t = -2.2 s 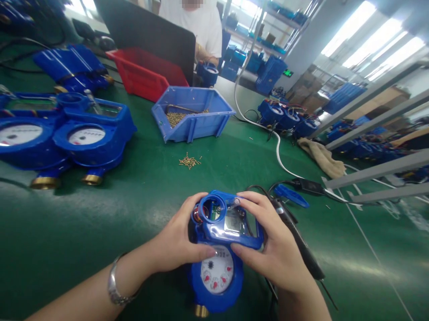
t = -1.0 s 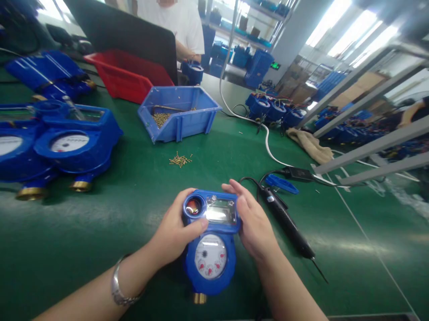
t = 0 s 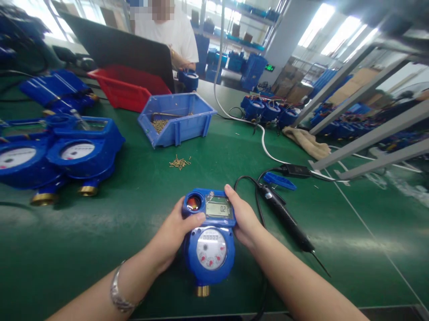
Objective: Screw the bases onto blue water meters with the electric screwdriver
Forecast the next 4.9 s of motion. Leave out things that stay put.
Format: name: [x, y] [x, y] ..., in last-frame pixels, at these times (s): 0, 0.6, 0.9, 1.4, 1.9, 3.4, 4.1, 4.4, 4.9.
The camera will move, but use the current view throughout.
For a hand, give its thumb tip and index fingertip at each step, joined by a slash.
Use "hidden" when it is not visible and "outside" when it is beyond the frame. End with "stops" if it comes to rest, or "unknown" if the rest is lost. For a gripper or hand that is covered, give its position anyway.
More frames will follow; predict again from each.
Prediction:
blue water meter with brass fittings: [210, 237] [199, 217] [189, 223] [186, 232] [182, 237] [142, 212] stops
blue meter cover with clear window: [210, 208] [200, 237] [189, 248] [179, 273] [170, 280] [152, 243] stops
small brass screws: hidden hidden hidden hidden hidden hidden [183, 187] [169, 198] [188, 192]
left hand: [206, 210]/[198, 196] [181, 234]/[182, 194] [166, 225]/[164, 196] [175, 230]/[184, 231] [179, 236]/[186, 228] [125, 211]/[139, 218] [129, 217]/[135, 218] [131, 215]/[143, 211] [131, 217]/[140, 213]
right hand: [222, 186]/[211, 194] [218, 237]/[214, 191] [214, 245]/[206, 216] [213, 260]/[205, 245] [191, 247]/[189, 240] unknown

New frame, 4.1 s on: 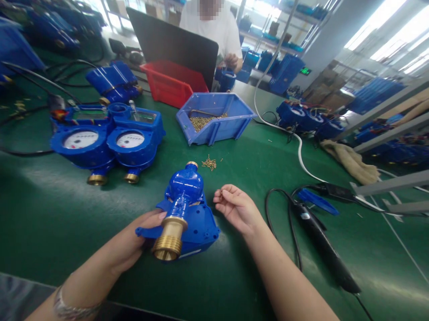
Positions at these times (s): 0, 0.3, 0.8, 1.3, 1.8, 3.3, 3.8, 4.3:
blue water meter with brass fittings: [183, 212] [184, 213] [183, 212] [184, 212] [184, 213] [186, 213] [196, 216] [205, 217]
small brass screws: [221, 193] [206, 203] [228, 201] [223, 214] [218, 229] hidden hidden hidden
left hand: [174, 217]/[176, 218] [174, 215]/[182, 212] [174, 217]/[181, 214] [173, 216]/[178, 218] [174, 219]/[176, 219] [176, 215]/[184, 221] [186, 197]/[195, 194] [189, 218]/[199, 216]
right hand: [223, 191]/[222, 191] [206, 204]/[209, 204] [214, 210]/[210, 194] [226, 201]/[229, 200] [220, 230]/[215, 229] [220, 157]/[223, 160] [227, 242]/[223, 250] [214, 252]/[204, 256]

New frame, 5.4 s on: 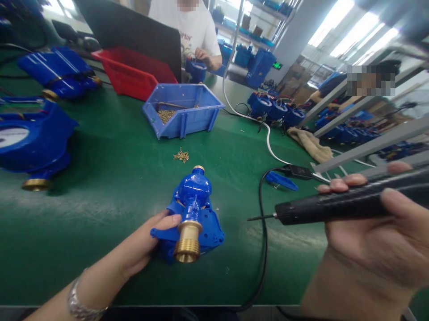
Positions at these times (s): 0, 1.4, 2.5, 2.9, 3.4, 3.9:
blue water meter with brass fittings: [192, 217] [196, 219] [198, 223] [199, 225] [199, 225] [198, 230]
black electric screwdriver: hidden [263, 157] [290, 209] [289, 221] [345, 232] [295, 197]
left hand: [183, 213]/[191, 211] [189, 215]/[194, 209] [191, 219]/[189, 211] [194, 220]/[188, 211] [193, 222]/[192, 214] [191, 224]/[194, 222]

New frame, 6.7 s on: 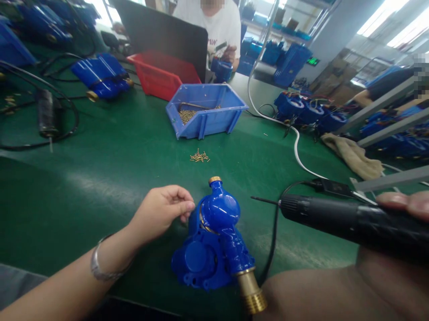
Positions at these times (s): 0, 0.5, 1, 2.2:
left hand: [196, 201]/[192, 204] [207, 228]/[204, 238] [198, 237]/[194, 211] [198, 222]/[200, 214]

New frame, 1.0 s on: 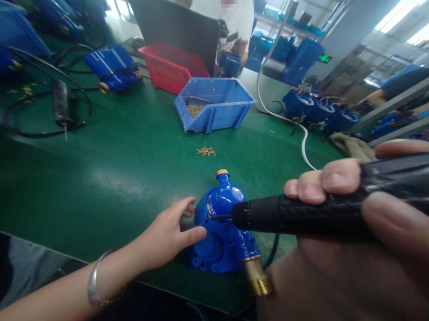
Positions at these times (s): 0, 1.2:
left hand: [206, 225]/[201, 202] [205, 212]/[206, 206]

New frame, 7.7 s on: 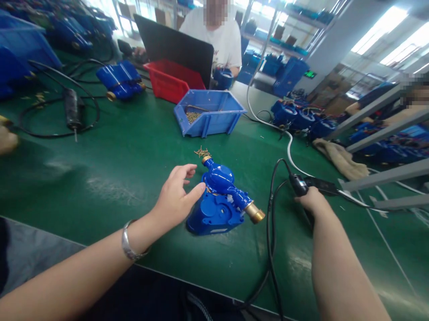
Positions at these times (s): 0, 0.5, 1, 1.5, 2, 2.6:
blue water meter with brass fittings: [218, 198] [218, 198] [207, 206] [207, 221] [210, 221] [221, 236]
blue meter cover with clear window: [214, 229] [213, 228] [214, 228] [223, 232] [226, 232] [241, 229]
black electric screwdriver: [305, 198] [303, 208] stops
left hand: [203, 184]/[197, 169] [259, 226]/[257, 206] [219, 211]/[225, 193] [187, 229]/[204, 203] [209, 238]/[220, 211] [182, 290]/[180, 296]
right hand: [298, 187]/[304, 189] [223, 227]/[228, 202] [223, 215]/[226, 196] [232, 211]/[228, 202] [235, 207]/[230, 202] [253, 233]/[244, 217]

